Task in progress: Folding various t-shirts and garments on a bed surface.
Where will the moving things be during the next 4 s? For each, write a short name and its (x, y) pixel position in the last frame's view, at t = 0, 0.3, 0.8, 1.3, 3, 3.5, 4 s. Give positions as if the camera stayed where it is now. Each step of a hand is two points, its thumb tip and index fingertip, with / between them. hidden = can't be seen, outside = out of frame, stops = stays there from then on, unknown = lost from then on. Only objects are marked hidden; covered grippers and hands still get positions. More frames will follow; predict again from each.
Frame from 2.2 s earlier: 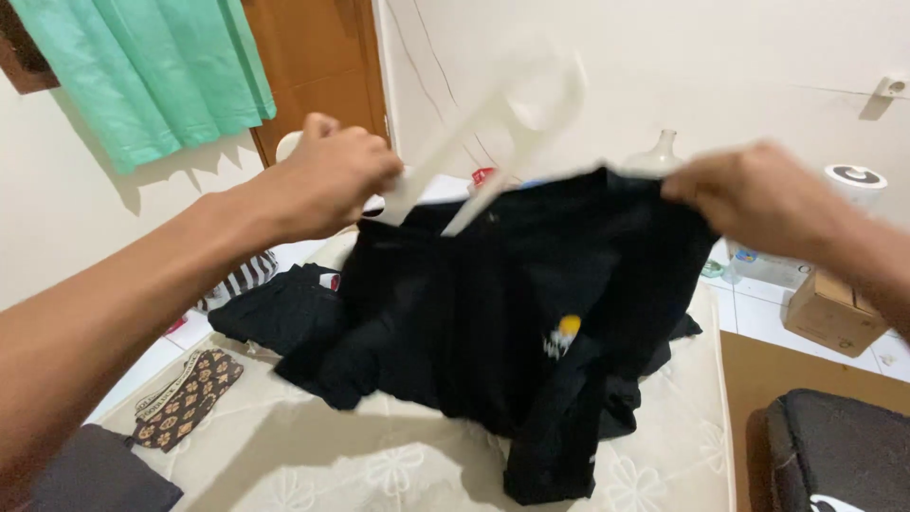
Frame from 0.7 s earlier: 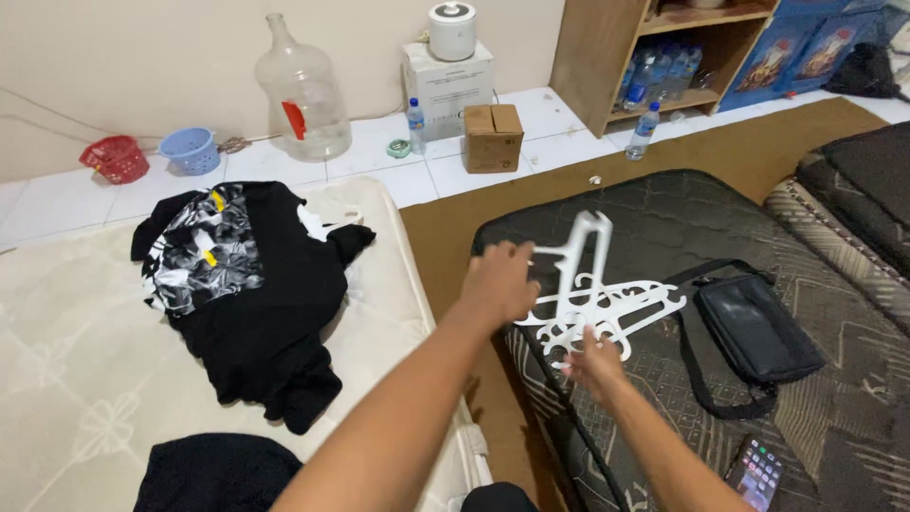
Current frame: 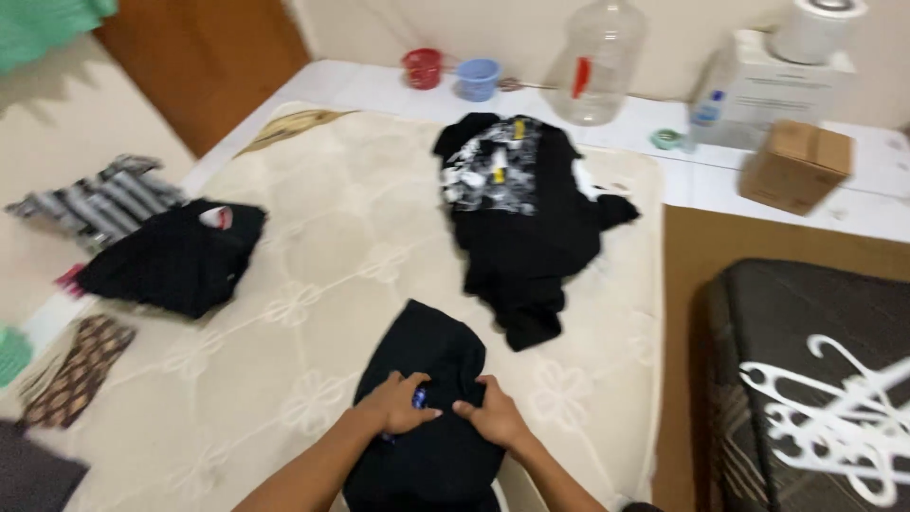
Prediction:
black t-shirt with grape print: (424, 405) (373, 414) (193, 346) (198, 364) (290, 136) (331, 173) (178, 255)
left hand: (434, 415)/(422, 380) (359, 355)/(352, 365) (237, 213)/(260, 232) (171, 254)/(189, 263) outside outside outside
right hand: (458, 404)/(478, 380) (459, 301)/(454, 295) (416, 215)/(441, 226) (427, 208)/(431, 193) outside outside unknown

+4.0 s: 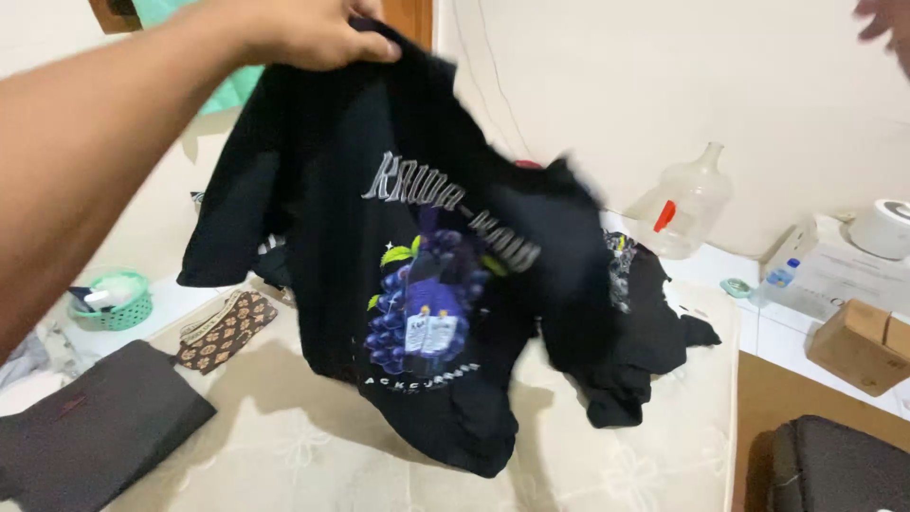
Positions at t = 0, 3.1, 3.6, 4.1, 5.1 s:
black t-shirt with grape print: (419, 263) (445, 411) (441, 435) (488, 507) (432, 433)
left hand: (387, 42)/(365, 26) (260, 465)/(252, 487) (254, 452)/(239, 451) unknown

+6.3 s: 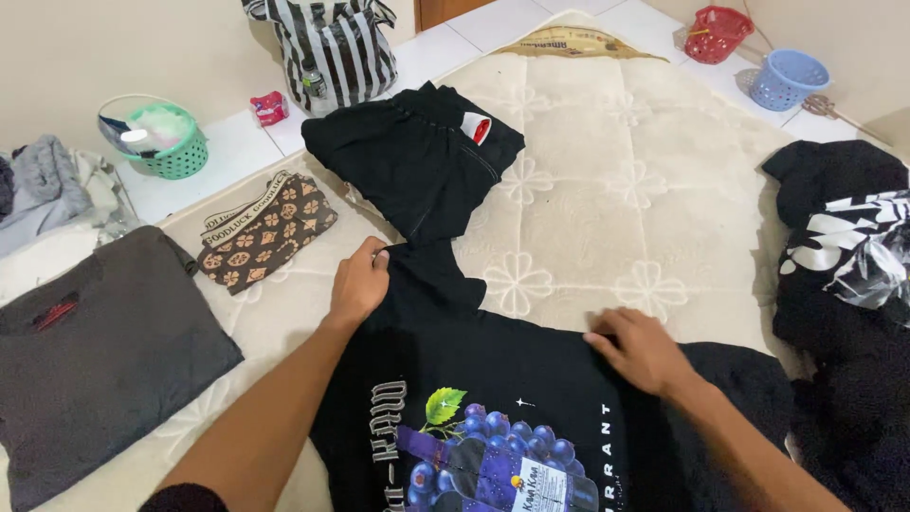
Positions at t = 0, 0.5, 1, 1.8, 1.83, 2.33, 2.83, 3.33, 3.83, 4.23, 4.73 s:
black t-shirt with grape print: (519, 427) (521, 426) (530, 430) (528, 438) (524, 440) (530, 436) (519, 449) (523, 448) (515, 450) (513, 442) (522, 434)
left hand: (389, 255)/(387, 250) (343, 302)/(330, 319) (334, 329)/(323, 333) (315, 353)/(310, 355) (316, 352)/(311, 355) (315, 383)/(305, 399) (300, 388)/(283, 388) (354, 372)/(345, 333) (381, 385)/(366, 332) (377, 385)/(364, 332) (373, 384)/(360, 331)
right hand: (592, 339)/(599, 328) (474, 282)/(484, 294) (480, 287)/(496, 261) outside outside outside outside (359, 396)/(376, 342) (466, 391)/(487, 340) (664, 400)/(687, 353) (776, 402)/(791, 381)

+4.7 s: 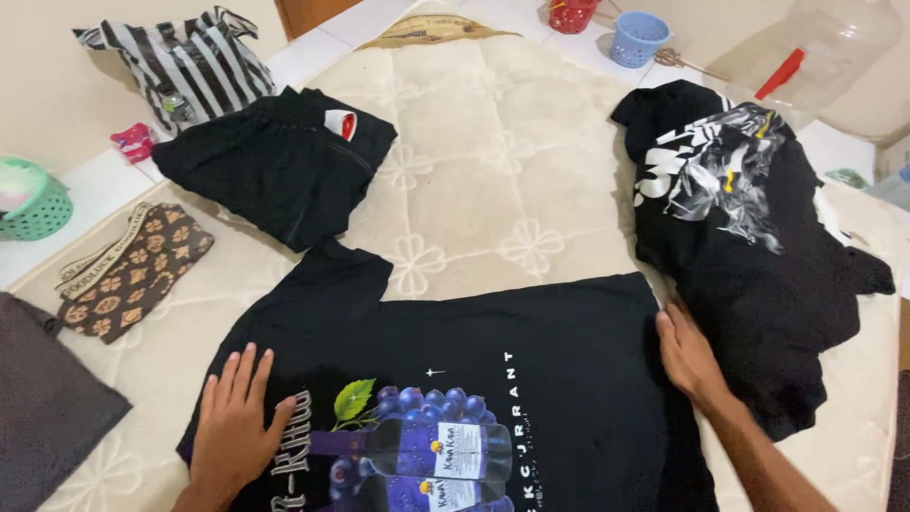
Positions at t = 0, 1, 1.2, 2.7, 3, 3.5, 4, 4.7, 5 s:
black t-shirt with grape print: (448, 405) (447, 400) (454, 399) (450, 395) (447, 396) (443, 390) (432, 392) (417, 424) (434, 441)
left hand: (291, 398)/(266, 350) (360, 377)/(324, 334) (357, 379)/(328, 334) (355, 377)/(326, 333) (314, 325)/(292, 303) (303, 299)/(296, 287) (252, 339)/(257, 314) (225, 385)/(226, 371) (198, 447)/(208, 433)
right hand: (657, 316)/(669, 296) (595, 371)/(618, 325) (657, 352)/(685, 330) (629, 299)/(645, 267) (528, 288)/(540, 267) (371, 269)/(386, 258) (353, 270)/(331, 242) (373, 362)/(318, 317) outside

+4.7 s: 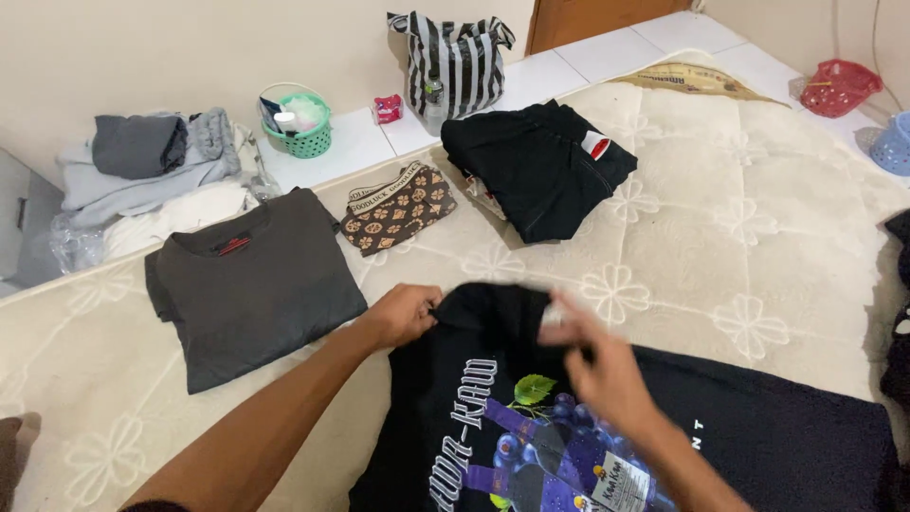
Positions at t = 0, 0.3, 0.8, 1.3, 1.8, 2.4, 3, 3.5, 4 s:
black t-shirt with grape print: (590, 434) (594, 457) (599, 471) (603, 473) (595, 477) (586, 485) (610, 442) (625, 414) (619, 413)
left hand: (430, 323)/(433, 313) (404, 360)/(415, 354) (424, 338)/(407, 321) (423, 338)/(395, 342) (407, 320)/(394, 328) (407, 327)/(400, 309) (442, 279)/(440, 271) (460, 266)/(451, 248) (463, 262)/(443, 261)
right hand: (576, 361)/(551, 303) outside/(476, 503) (661, 467)/(665, 421) (875, 488)/(883, 451) outside outside/(839, 500) (850, 435)/(856, 428) (695, 387)/(699, 369) (496, 389)/(492, 372)

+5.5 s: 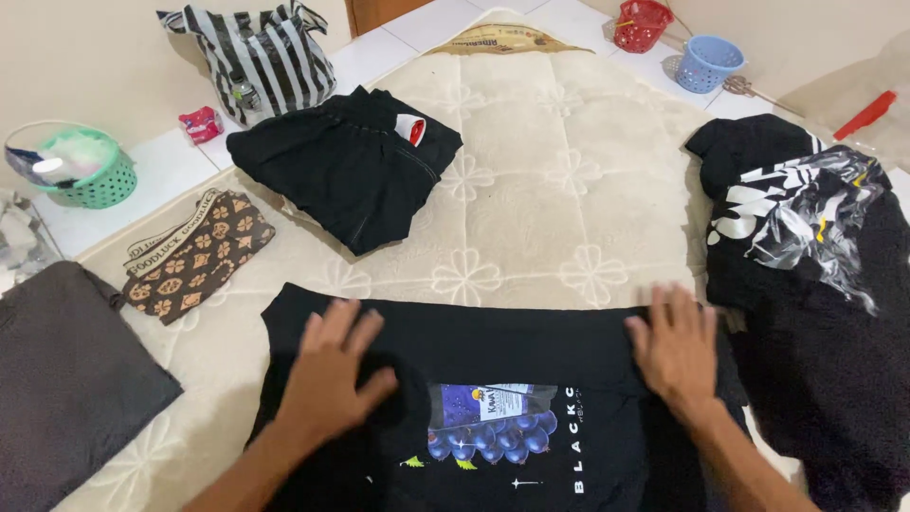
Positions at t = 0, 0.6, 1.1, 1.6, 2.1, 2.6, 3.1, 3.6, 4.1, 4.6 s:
left hand: (392, 381)/(375, 318) (388, 377)/(395, 350) (310, 292)/(299, 272) (316, 289)/(295, 272) (386, 329)/(351, 286) (384, 330)/(344, 286) (337, 386)/(344, 355) (331, 417)/(338, 395) (337, 321)/(326, 330) (330, 321)/(323, 328)
right hand: (621, 327)/(642, 291) (517, 378)/(516, 357) (396, 316)/(401, 301) (374, 310)/(383, 292) (465, 353)/(474, 301) (691, 343)/(719, 308) (462, 429)/(446, 384) (415, 373)/(411, 357) (420, 322)/(436, 324) (450, 304)/(462, 321)

